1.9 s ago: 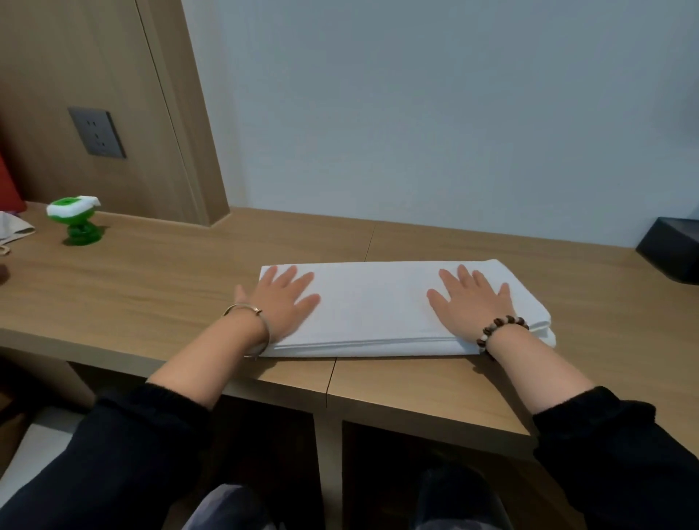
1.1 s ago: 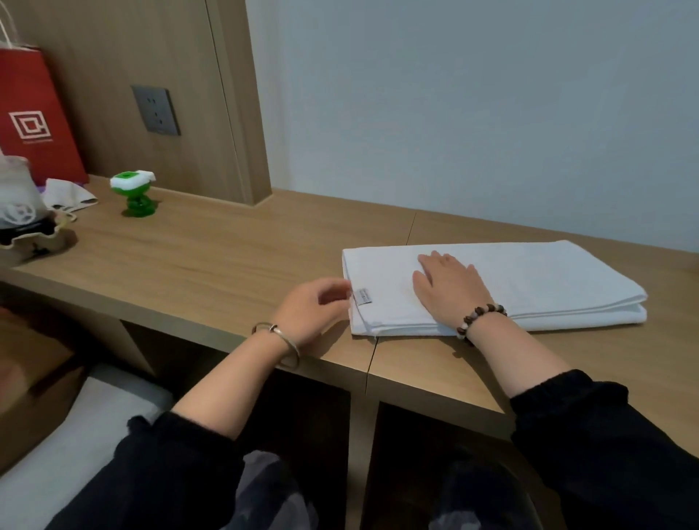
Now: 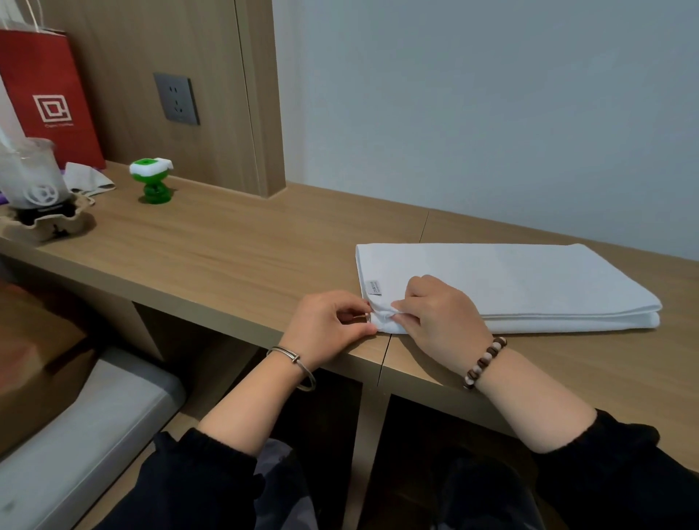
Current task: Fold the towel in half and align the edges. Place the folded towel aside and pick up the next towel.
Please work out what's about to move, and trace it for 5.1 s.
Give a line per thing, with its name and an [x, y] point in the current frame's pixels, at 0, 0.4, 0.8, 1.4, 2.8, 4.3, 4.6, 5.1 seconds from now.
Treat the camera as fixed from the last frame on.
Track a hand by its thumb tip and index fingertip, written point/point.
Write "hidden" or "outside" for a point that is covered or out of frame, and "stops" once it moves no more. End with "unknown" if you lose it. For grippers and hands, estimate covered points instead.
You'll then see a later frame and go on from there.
white towel with small label: [500, 285] [506, 283] [506, 283] [506, 283] [449, 278] [452, 244] [445, 234] [181, 225]
left hand: [374, 326]/[372, 306] [371, 326]/[375, 313] [408, 267]/[401, 252] [378, 258]/[379, 240] [431, 255]/[428, 246] [381, 271]/[384, 252] [376, 264]/[372, 253] [89, 278]/[91, 274]
right hand: [396, 313]/[403, 314] [431, 265]/[425, 266] [425, 277]/[422, 253] [527, 286]/[539, 270] [529, 272]/[536, 249] [477, 281]/[471, 266] [468, 274]/[478, 264] [244, 231]/[244, 216]

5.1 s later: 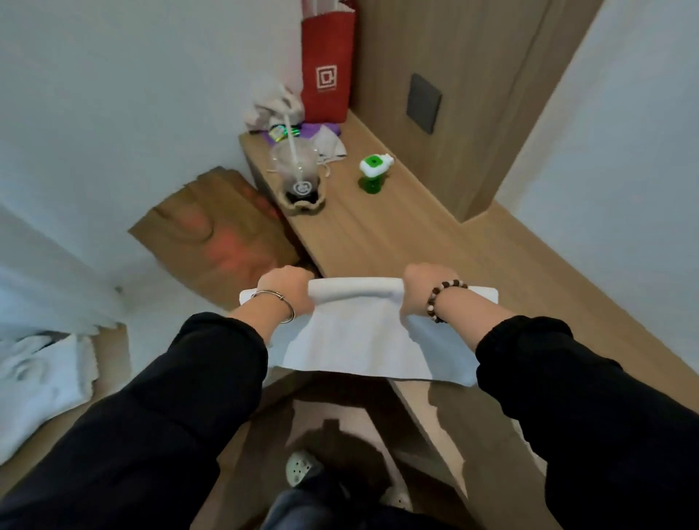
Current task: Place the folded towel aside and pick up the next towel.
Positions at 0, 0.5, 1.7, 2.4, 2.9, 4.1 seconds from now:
white towel with small label: [366, 326] [119, 349] outside [35, 419] [10, 429] [62, 428]
left hand: [308, 301]/[310, 292] [37, 354]/[33, 353] outside outside outside [44, 445]/[36, 439]
right hand: [410, 313]/[416, 301] [130, 295]/[142, 299] outside [50, 391]/[48, 385] [23, 400]/[27, 390] [79, 401]/[80, 387]

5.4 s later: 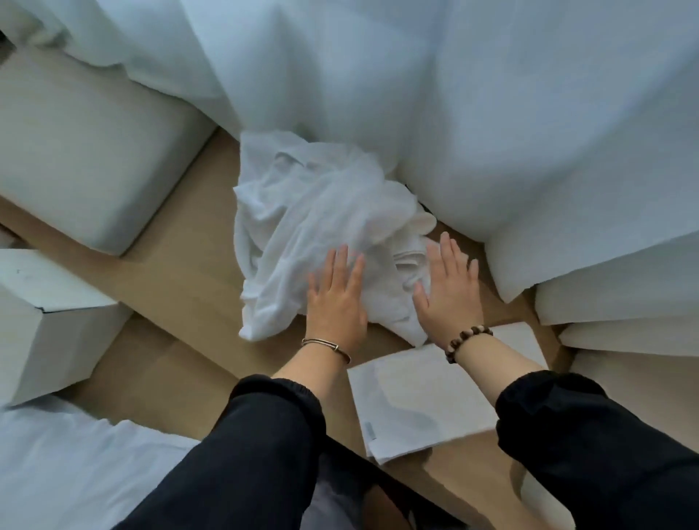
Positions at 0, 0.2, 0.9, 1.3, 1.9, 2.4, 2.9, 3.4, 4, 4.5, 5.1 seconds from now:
white towel with small label: [333, 240] [333, 240] [329, 228] [382, 239] [442, 277] outside hidden hidden hidden hidden hidden
left hand: [349, 302]/[355, 252] [312, 276]/[294, 226] [308, 227]/[313, 224] [347, 280]/[342, 196] [467, 271]/[456, 241] outside unknown
right hand: [416, 280]/[430, 240] [365, 252]/[390, 215] [316, 253]/[333, 229] [409, 233]/[394, 208] [534, 198]/[524, 205] outside unknown

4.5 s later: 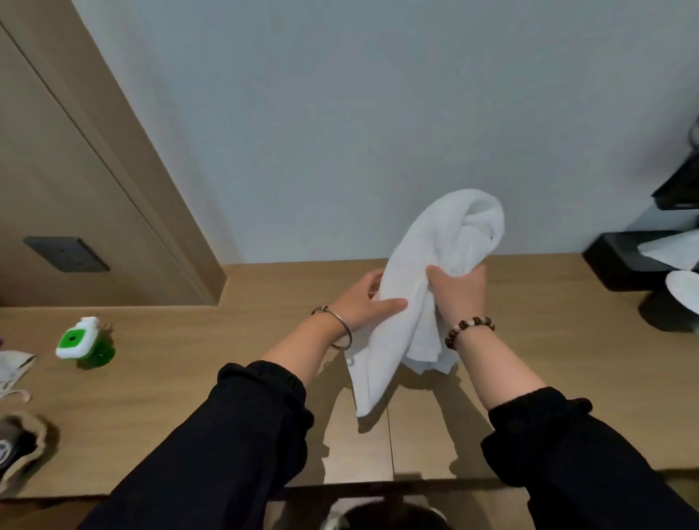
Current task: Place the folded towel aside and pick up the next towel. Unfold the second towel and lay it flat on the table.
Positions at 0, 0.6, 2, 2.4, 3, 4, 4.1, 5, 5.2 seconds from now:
white towel with small label: [415, 290] [570, 260] [443, 394] [466, 457] [436, 448] [442, 450] [444, 447] [432, 447] [432, 454]
left hand: [406, 302]/[389, 273] [431, 280]/[440, 261] [457, 369]/[431, 355] [383, 420]/[392, 410] [405, 407]/[387, 371] [411, 409]/[409, 383] [408, 404]/[406, 388] [417, 413]/[410, 380] [416, 413]/[410, 382]
right hand: [429, 268]/[448, 260] [518, 268]/[525, 246] [464, 347]/[448, 318] [491, 392]/[476, 380] [475, 385]/[469, 338] [484, 351]/[501, 365] [478, 369]/[501, 375] [446, 391]/[464, 372] [472, 377]/[479, 386]

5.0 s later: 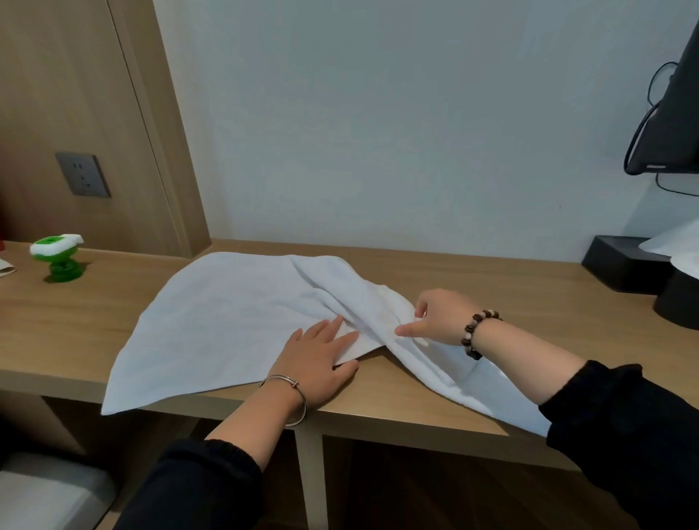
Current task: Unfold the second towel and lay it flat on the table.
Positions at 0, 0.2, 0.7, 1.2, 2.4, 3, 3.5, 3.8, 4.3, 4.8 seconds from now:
white towel with small label: [339, 317] [335, 317] [333, 321] [358, 330] [378, 337] stops
left hand: [356, 356]/[358, 325] [355, 356]/[357, 328] [326, 336]/[312, 359] [331, 334]/[317, 340] [376, 362]/[373, 330] [414, 354]/[401, 322] [412, 357]/[400, 322] [408, 353]/[395, 324] [293, 344]/[291, 318] [178, 336]/[165, 331]
right hand: [393, 331]/[422, 326] [427, 323]/[433, 327] [403, 283]/[403, 272] [437, 331]/[442, 317] [555, 360]/[573, 342] [487, 339]/[496, 312] [498, 296]/[506, 285] [436, 321]/[441, 302] [328, 325]/[333, 303] [315, 342]/[322, 315]

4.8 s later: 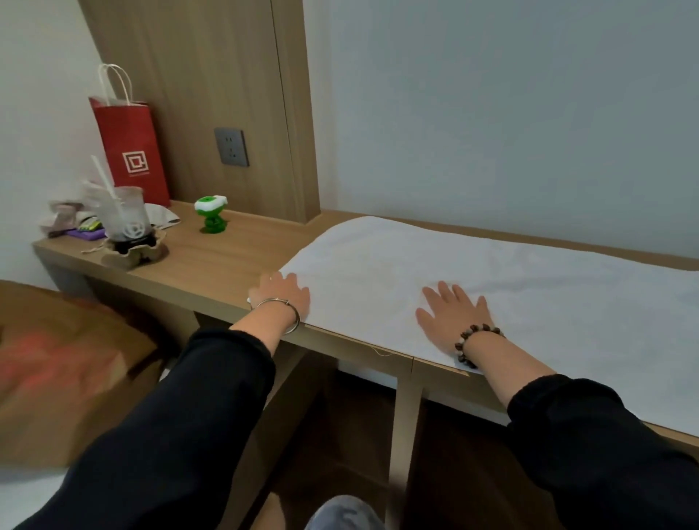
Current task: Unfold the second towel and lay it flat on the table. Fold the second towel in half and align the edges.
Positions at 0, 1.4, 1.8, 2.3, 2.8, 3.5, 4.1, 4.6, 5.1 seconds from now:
white towel with small label: [481, 306] [500, 362] [507, 353] [504, 351] [499, 322] [508, 298] [510, 314] [507, 336] [508, 305]
left hand: [301, 285]/[290, 280] [443, 296]/[418, 290] [463, 318]/[449, 290] [451, 314]/[452, 289] [459, 287]/[454, 263] [453, 248]/[459, 240] [407, 211]/[420, 209] [426, 300]/[428, 295] [419, 254]/[430, 244]
right hand: [419, 306]/[425, 284] [506, 295]/[505, 321] [574, 311]/[558, 307] [571, 313]/[563, 308] [564, 285]/[558, 280] [568, 267]/[552, 259] [613, 226]/[597, 227] [572, 333]/[567, 309] [601, 277]/[573, 269]

